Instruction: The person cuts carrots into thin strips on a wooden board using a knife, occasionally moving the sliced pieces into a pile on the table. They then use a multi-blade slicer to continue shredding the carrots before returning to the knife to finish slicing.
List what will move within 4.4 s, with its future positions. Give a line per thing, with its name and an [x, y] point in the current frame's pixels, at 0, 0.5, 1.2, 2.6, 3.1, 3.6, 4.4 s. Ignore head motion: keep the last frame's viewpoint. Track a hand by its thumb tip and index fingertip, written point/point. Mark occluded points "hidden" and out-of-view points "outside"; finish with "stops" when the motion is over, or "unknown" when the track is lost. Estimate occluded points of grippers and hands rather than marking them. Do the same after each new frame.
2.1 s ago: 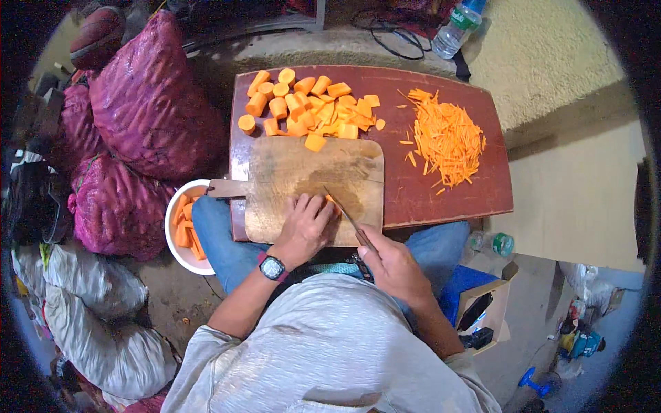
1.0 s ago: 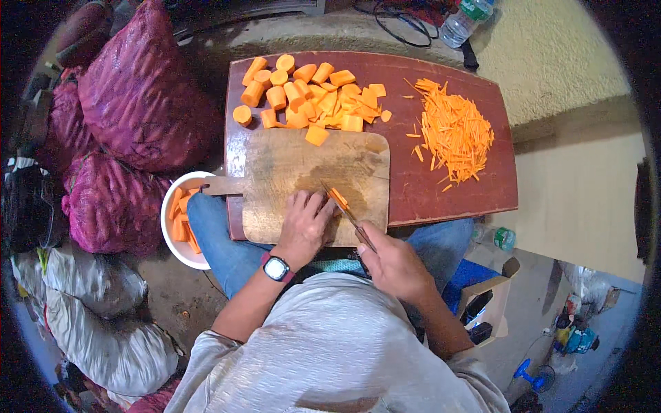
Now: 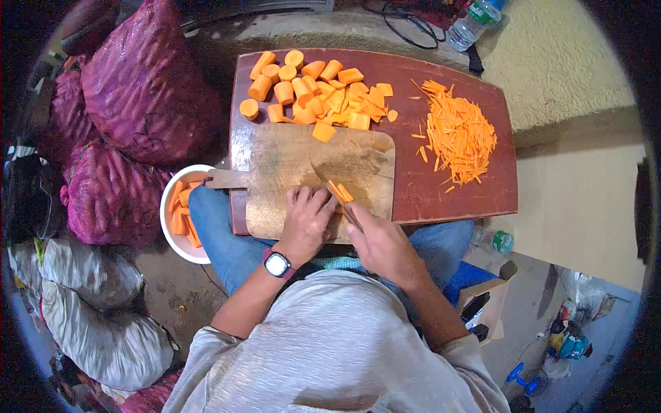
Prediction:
kitchen knife: [339, 198] [342, 200] [347, 209] [344, 202] stops
right hand: [352, 229]/[350, 206] [358, 227]/[354, 211] [357, 233]/[356, 213] [362, 233]/[359, 216] [360, 231]/[356, 218] [357, 229]/[355, 217] [358, 231]/[358, 222]

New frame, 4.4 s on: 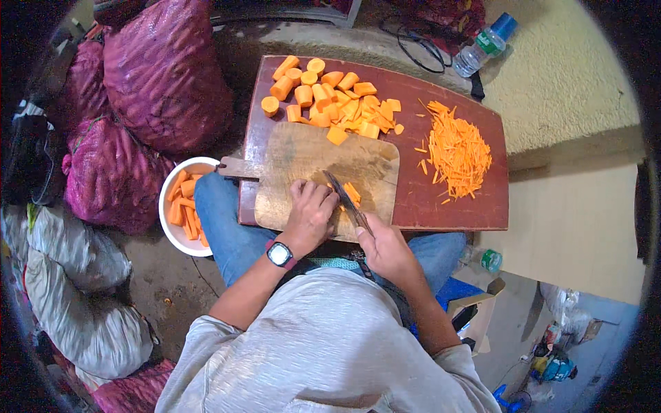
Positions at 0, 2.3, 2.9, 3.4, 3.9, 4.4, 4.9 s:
kitchen knife: [348, 203] [426, 171] [434, 173] [441, 193] [420, 188] [360, 216] [374, 220]
left hand: [330, 215]/[336, 195] [313, 194]/[314, 188] [350, 184]/[346, 175] [446, 157]/[439, 136] [401, 142]/[414, 127] [374, 123]/[378, 101] [373, 135]/[375, 118]
right hand: [360, 230]/[361, 223] [430, 191]/[427, 189] [433, 199]/[443, 190] [435, 215]/[442, 202] [420, 221]/[431, 205] [362, 247]/[370, 228] [377, 253]/[385, 234]

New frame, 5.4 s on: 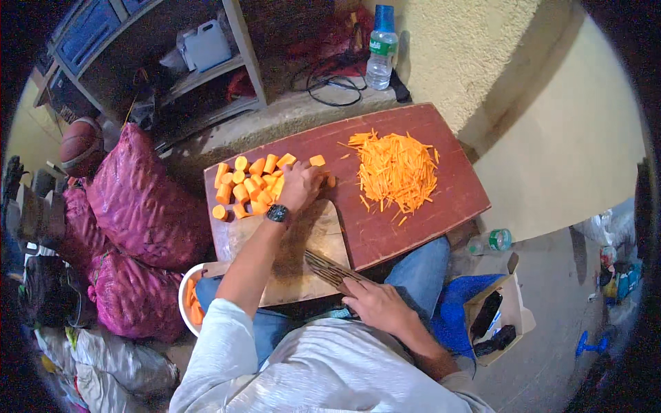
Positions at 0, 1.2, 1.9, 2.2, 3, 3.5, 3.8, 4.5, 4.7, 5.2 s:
kitchen knife: [335, 273] [323, 269] [318, 267] [315, 262] [313, 265] stops
stack of carrot slices: [316, 180] [306, 265] [309, 259] stops
left hand: [319, 179]/[319, 174] [309, 283]/[312, 262] stops
right hand: [345, 301]/[347, 283] [341, 296]/[338, 275] [338, 293]/[335, 276] [334, 286]/[331, 270] [332, 290]/[327, 271] [332, 291]/[328, 271] [332, 289]/[328, 272] [328, 288]/[323, 270] [330, 289]/[324, 273] [328, 287]/[322, 269]

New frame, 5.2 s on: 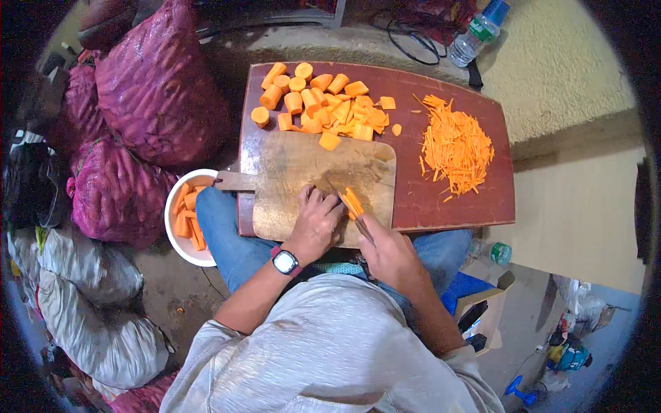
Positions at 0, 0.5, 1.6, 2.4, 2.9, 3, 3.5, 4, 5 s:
kitchen knife: [354, 213] [354, 213] [353, 210] [350, 212] [431, 165] [408, 180] [423, 197] [385, 206] [388, 221]
stack of carrot slices: [352, 203] [352, 201] [354, 200] [356, 198] [439, 155] hidden hidden hidden hidden
stack of carrot slices: hidden hidden hidden hidden hidden hidden hidden [370, 116] [353, 203]
left hand: [338, 224]/[346, 204] [338, 225]/[344, 205] [339, 219]/[343, 205] [327, 200]/[325, 199] [334, 204]/[329, 203] [337, 202]/[333, 201] [425, 166]/[431, 139] [371, 122]/[375, 103] [351, 229]/[352, 211]
right hand: [366, 241]/[364, 218] [362, 238]/[362, 219] [363, 237]/[363, 221] [369, 240]/[366, 226] [434, 191]/[437, 179] [416, 206]/[422, 190] [418, 224]/[423, 205] [391, 244]/[399, 223] [392, 254]/[398, 231]

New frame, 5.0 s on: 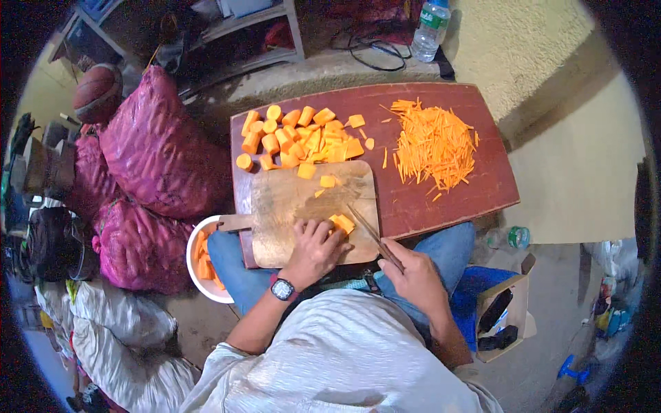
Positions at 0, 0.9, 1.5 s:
kitchen knife: [372, 233] [356, 239] [350, 232]
right hand: [382, 264]/[384, 241] [369, 267]/[369, 246] [364, 263]/[364, 245]

